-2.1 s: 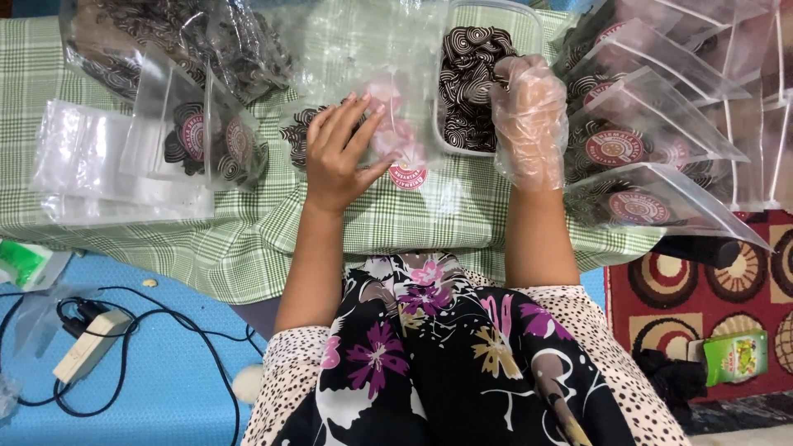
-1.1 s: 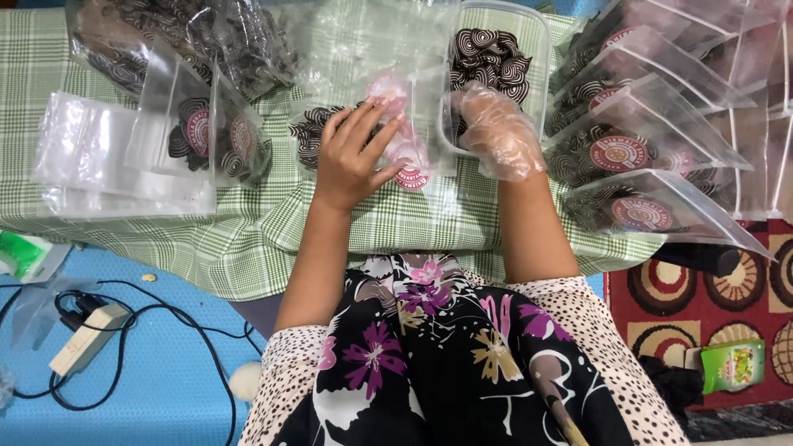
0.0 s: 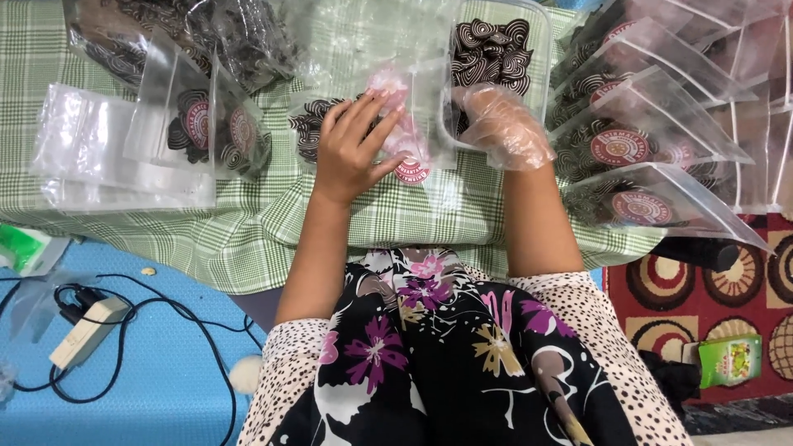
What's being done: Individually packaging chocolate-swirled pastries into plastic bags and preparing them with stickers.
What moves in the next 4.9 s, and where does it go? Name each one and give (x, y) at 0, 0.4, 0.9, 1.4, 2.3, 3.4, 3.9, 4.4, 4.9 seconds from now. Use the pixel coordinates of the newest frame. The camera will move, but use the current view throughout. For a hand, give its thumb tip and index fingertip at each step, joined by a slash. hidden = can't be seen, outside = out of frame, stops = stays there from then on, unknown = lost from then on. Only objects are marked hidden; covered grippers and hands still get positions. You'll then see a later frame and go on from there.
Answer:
clear plastic bag of swirled pastries: (369, 123) (371, 124) (372, 123) (373, 123) (372, 123) (372, 121) (363, 119) (298, 117) (312, 95)
handful of chocolate-swirled pastries: hidden hidden hidden hidden (500, 99) (428, 110) (389, 118) hidden hidden
left hand: (411, 149)/(401, 111) (413, 149)/(401, 112) (414, 148)/(403, 112) (414, 149)/(404, 112) (412, 154)/(398, 116) (409, 147)/(392, 111) (395, 145)/(369, 103) (258, 137)/(250, 73) (328, 139)/(286, 77)
right hand: (472, 121)/(437, 107) (469, 119)/(442, 106) (455, 134)/(425, 132) (455, 132)/(435, 125) (483, 115)/(488, 102) (435, 132)/(424, 99) (444, 105)/(437, 92) (516, 124)/(507, 121) (539, 109)/(493, 91)

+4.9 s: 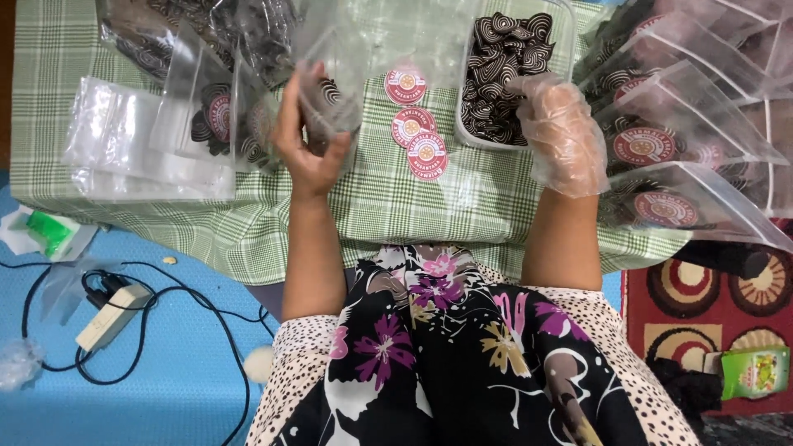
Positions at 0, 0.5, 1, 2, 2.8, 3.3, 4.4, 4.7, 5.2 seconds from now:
clear plastic bag of swirled pastries: (327, 87) (379, 110) (402, 123) (401, 124) (401, 124) (398, 126) (348, 117) (368, 121) (387, 121)
handful of chocolate-swirled pastries: hidden hidden hidden (479, 110) (492, 117) (431, 122) hidden hidden hidden
left hand: (342, 131)/(302, 69) (418, 128)/(390, 89) (441, 150)/(427, 115) (439, 153)/(432, 125) (437, 153)/(428, 121) (436, 152)/(419, 117) (329, 144)/(312, 88) (366, 155)/(348, 87) (428, 142)/(408, 108)
right hand: (557, 103)/(511, 84) (533, 102)/(517, 58) (485, 126)/(472, 97) (469, 119)/(464, 107) (479, 138)/(475, 110) (480, 122)/(471, 90) (504, 94)/(493, 88) (498, 99)/(496, 91) (515, 94)/(519, 85)

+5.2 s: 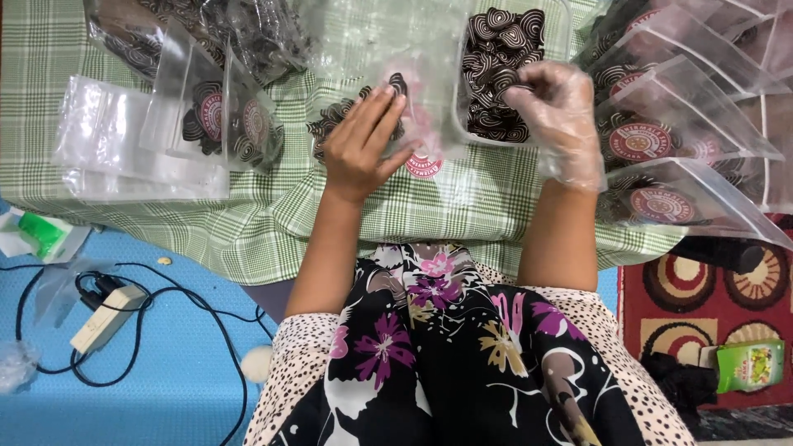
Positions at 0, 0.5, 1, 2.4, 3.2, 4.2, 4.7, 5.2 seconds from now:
clear plastic bag of swirled pastries: (382, 118) (394, 124) (392, 125) (395, 121) (357, 92) (354, 86) stops
handful of chocolate-swirled pastries: (508, 84) (469, 116) (440, 125) hidden hidden hidden hidden hidden
round pink sticker: (423, 156) (423, 156) (423, 156) (423, 156) (423, 156) (423, 156) (418, 159) (403, 164)
left hand: (423, 139)/(402, 104) (437, 147)/(424, 113) (433, 146)/(414, 110) (336, 103)/(365, 85) (363, 127)/(341, 107) (340, 129)/(302, 122) (404, 157)/(405, 147) (401, 162)/(399, 148)
right hand: (510, 90)/(514, 81) (480, 117)/(483, 113) (483, 97)/(480, 87) (434, 124)/(439, 132) (434, 102)/(427, 94) (492, 223)/(455, 174) (462, 181)/(460, 179) (402, 161)/(402, 147)

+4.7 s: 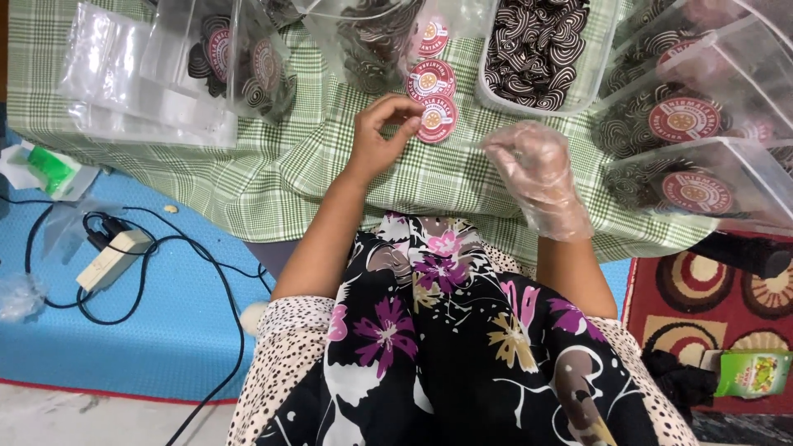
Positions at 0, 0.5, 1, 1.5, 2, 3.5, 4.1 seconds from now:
round pink sticker: (435, 119) (419, 123) (423, 113) (425, 115) (429, 131) (428, 123) (449, 114)
left hand: (420, 119)/(422, 108) (416, 125)/(415, 109) (395, 108)/(391, 104) (407, 115)/(391, 109) (418, 127)/(402, 118) (416, 131)/(413, 134) (408, 118)/(399, 126)
right hand: (480, 148)/(478, 146) (418, 121)/(419, 106) (413, 128)/(429, 91) (417, 133)/(429, 91) (432, 132)/(446, 133) (432, 122)/(444, 102) (461, 111)/(465, 99)

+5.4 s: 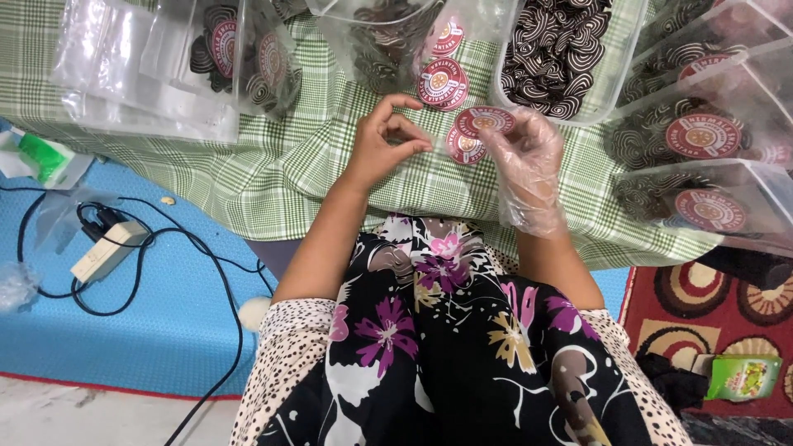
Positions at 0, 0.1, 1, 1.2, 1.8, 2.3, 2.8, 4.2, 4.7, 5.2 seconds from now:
round pink sticker: (483, 123) (479, 123) (465, 128) (455, 134) (441, 148) (442, 136) (430, 134) (423, 138) stops
left hand: (432, 151)/(419, 110) (432, 149)/(424, 126) (436, 152)/(426, 146) (437, 152)/(427, 145) (432, 149)/(427, 135) (428, 156)/(425, 104) (425, 144)/(424, 101) (429, 144)/(429, 96) (423, 135)/(434, 118) (423, 134)/(433, 119)
right hand: (481, 128)/(490, 118) (476, 129)/(486, 120) (459, 131)/(467, 124) (444, 138)/(448, 131) (443, 148)/(448, 145) (457, 135)/(461, 125) (456, 141)/(455, 127) (439, 135)/(451, 129) (434, 133)/(442, 122) (430, 137)/(440, 125)

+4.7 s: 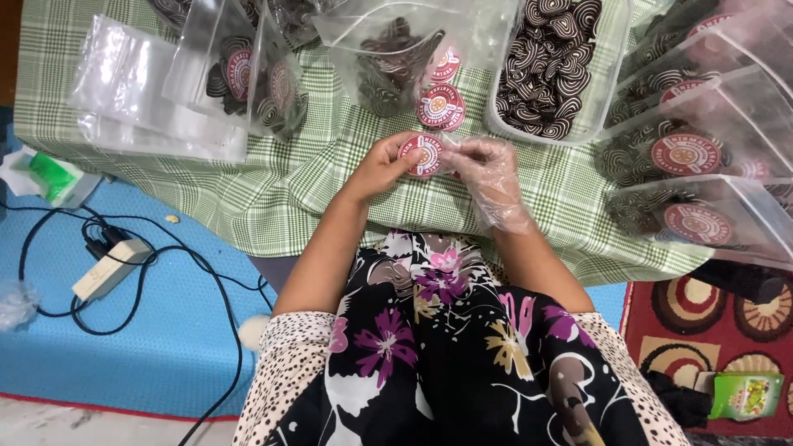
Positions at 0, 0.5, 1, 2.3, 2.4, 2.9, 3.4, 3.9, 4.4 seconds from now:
round pink sticker: (421, 155) (420, 154) (421, 153) (421, 154) (421, 154) (418, 151) (419, 154) (435, 149) (434, 143)
left hand: (422, 153)/(433, 138) (423, 152)/(432, 138) (423, 151)/(432, 136) (423, 152)/(434, 140) (422, 152)/(433, 138) (418, 147)/(427, 131) (422, 152)/(422, 143) (411, 144)/(411, 146) (411, 143)/(409, 144)
right hand: (433, 150)/(441, 140) (429, 154)/(439, 143) (428, 144)/(440, 133) (431, 151)/(443, 142) (433, 150)/(444, 141) (443, 148)/(458, 138) (436, 159)/(448, 151) (460, 150)/(471, 148) (451, 155)/(456, 151)

